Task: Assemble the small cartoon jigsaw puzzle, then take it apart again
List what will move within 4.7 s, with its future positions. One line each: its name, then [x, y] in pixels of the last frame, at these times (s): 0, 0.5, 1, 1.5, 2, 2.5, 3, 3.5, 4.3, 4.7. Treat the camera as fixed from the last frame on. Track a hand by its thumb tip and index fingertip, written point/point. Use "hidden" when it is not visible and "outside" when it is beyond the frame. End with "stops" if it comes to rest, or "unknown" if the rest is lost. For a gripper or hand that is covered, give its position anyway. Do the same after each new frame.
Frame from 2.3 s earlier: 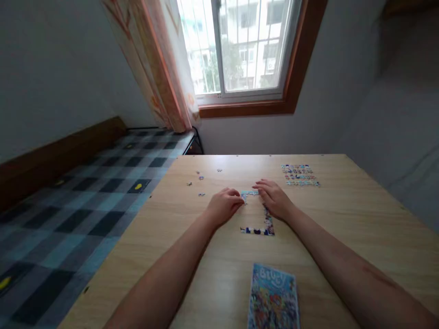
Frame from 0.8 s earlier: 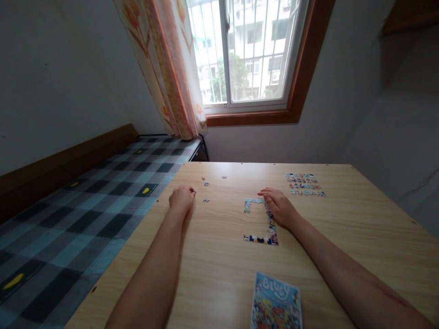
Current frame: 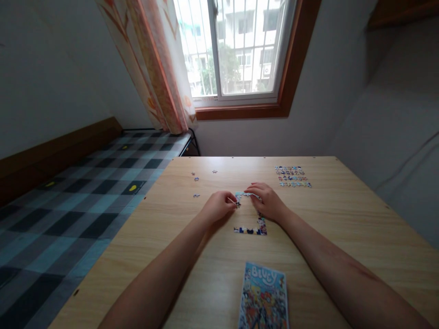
left hand: [236, 207]/[238, 204] [234, 208]/[236, 208] [236, 210]/[239, 204] [235, 208]/[238, 206] [234, 205]/[238, 206] [233, 199]/[235, 197] [239, 203]/[239, 191] [240, 202]/[240, 192] [229, 190]/[233, 187] [234, 197]/[235, 191]
right hand: [251, 196]/[244, 195] [255, 192]/[246, 186] [248, 202]/[243, 203] [244, 209]/[239, 211] [242, 209]/[238, 210] [253, 192]/[249, 192] stops

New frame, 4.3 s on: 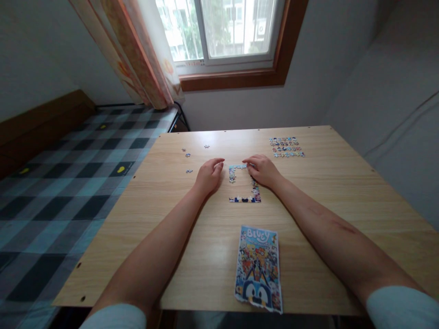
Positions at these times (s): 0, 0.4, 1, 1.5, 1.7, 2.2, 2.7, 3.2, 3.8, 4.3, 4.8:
small orange-blue puzzle piece: [184, 150] [184, 150] [184, 150] [184, 150] [184, 150] [184, 150] [176, 154] [170, 157] [198, 190] [226, 182] [225, 184]
left hand: [221, 163]/[225, 161] [226, 170]/[227, 164] [232, 176]/[233, 168] [229, 172]/[231, 167] [226, 172]/[230, 170] [220, 168]/[217, 162] [184, 152]/[188, 150] [169, 159]/[171, 160] [198, 191]/[199, 193] [225, 182]/[224, 182] [222, 184]/[224, 184]
right hand: [248, 166]/[242, 164] [249, 166]/[241, 164] [249, 166]/[243, 165] [249, 167]/[243, 166] [248, 167]/[242, 167] [247, 167]/[240, 168] [247, 166]/[241, 166] [247, 166]/[241, 166] [248, 165]/[242, 166] [245, 163]/[240, 157] [239, 175]/[234, 175]

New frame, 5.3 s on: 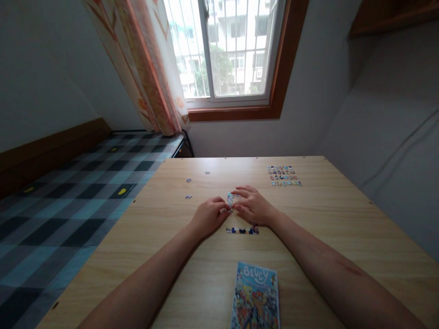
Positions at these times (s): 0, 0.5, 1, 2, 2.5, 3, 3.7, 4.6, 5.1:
small pale blue puzzle piece: [207, 173] [207, 173] [207, 173] [207, 173] [207, 173] [207, 173] hidden [213, 188] [222, 204]
left hand: [229, 211]/[231, 212] [230, 212]/[230, 211] [229, 214]/[230, 215] [230, 213]/[231, 214] [225, 208]/[219, 217] [218, 203]/[219, 204] [214, 180]/[210, 173] [212, 188]/[211, 189] [224, 203]/[219, 205]
right hand: [236, 207]/[232, 209] [235, 209]/[231, 211] [235, 210]/[231, 211] [239, 210]/[234, 213] [247, 192]/[241, 196] [256, 182]/[247, 187] unknown

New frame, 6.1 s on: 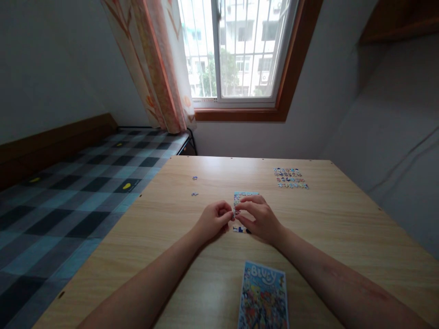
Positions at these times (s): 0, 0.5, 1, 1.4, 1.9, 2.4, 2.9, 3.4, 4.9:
left hand: [236, 214]/[232, 216] [236, 213]/[232, 211] [236, 212]/[231, 212] [236, 212]/[232, 211] [236, 215]/[237, 209] [237, 216]/[234, 210] [237, 217]/[235, 211] [225, 212]/[234, 206] [226, 213]/[236, 213]
right hand: [238, 216]/[236, 209] [235, 223]/[236, 225] [235, 225]/[235, 228] [238, 218]/[238, 220] [240, 213]/[239, 214] [241, 213]/[238, 212] [239, 217]/[238, 219] [240, 214]/[238, 214] [245, 214]/[242, 216]

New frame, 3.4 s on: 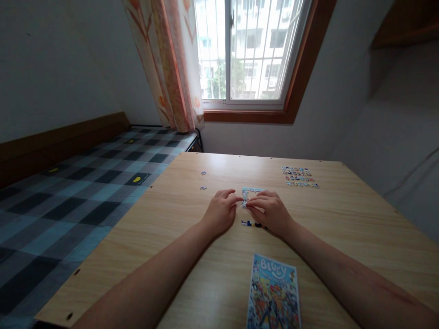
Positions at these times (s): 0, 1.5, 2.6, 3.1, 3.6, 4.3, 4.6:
left hand: [233, 205]/[243, 200] [234, 206]/[244, 207] [201, 183]/[209, 172] [194, 185]/[197, 180] [201, 184]/[201, 182] [202, 190]/[203, 188] [203, 189]/[203, 189]
right hand: [249, 207]/[246, 208] [253, 208]/[250, 210] [259, 198]/[251, 197] [264, 194]/[258, 193] [269, 193]/[262, 190] [269, 192]/[262, 189] [265, 194]/[257, 194]

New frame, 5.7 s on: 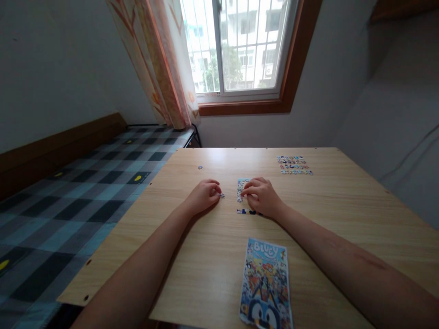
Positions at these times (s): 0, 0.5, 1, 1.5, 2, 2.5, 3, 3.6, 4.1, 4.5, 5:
small blue-purple puzzle piece: [222, 196] [236, 202] [240, 202] [240, 203] [239, 203] [239, 205] [239, 205] [239, 205] [239, 205] [239, 205] hidden
small dark blue puzzle piece: [200, 167] [200, 167] [200, 167] [200, 167] [200, 167] [200, 167] [205, 170] [211, 172] [234, 188] [235, 189] [237, 192]
left hand: [217, 195]/[221, 196] [232, 202]/[235, 202] [238, 203]/[239, 202] [237, 203]/[239, 204] [233, 196]/[235, 197] [210, 183]/[203, 176] [204, 168]/[202, 168] [211, 173]/[212, 172] [233, 186]/[230, 182] [235, 190]/[229, 188] [238, 193]/[234, 191]
right hand: [249, 195]/[242, 197] [247, 197]/[242, 201] [248, 196]/[241, 201] [247, 196]/[241, 200] [249, 193]/[242, 197] [257, 183]/[250, 185] [261, 182]/[254, 184] [259, 182]/[252, 185] [252, 188]/[245, 190] [241, 196]/[240, 195] [241, 199]/[239, 199]

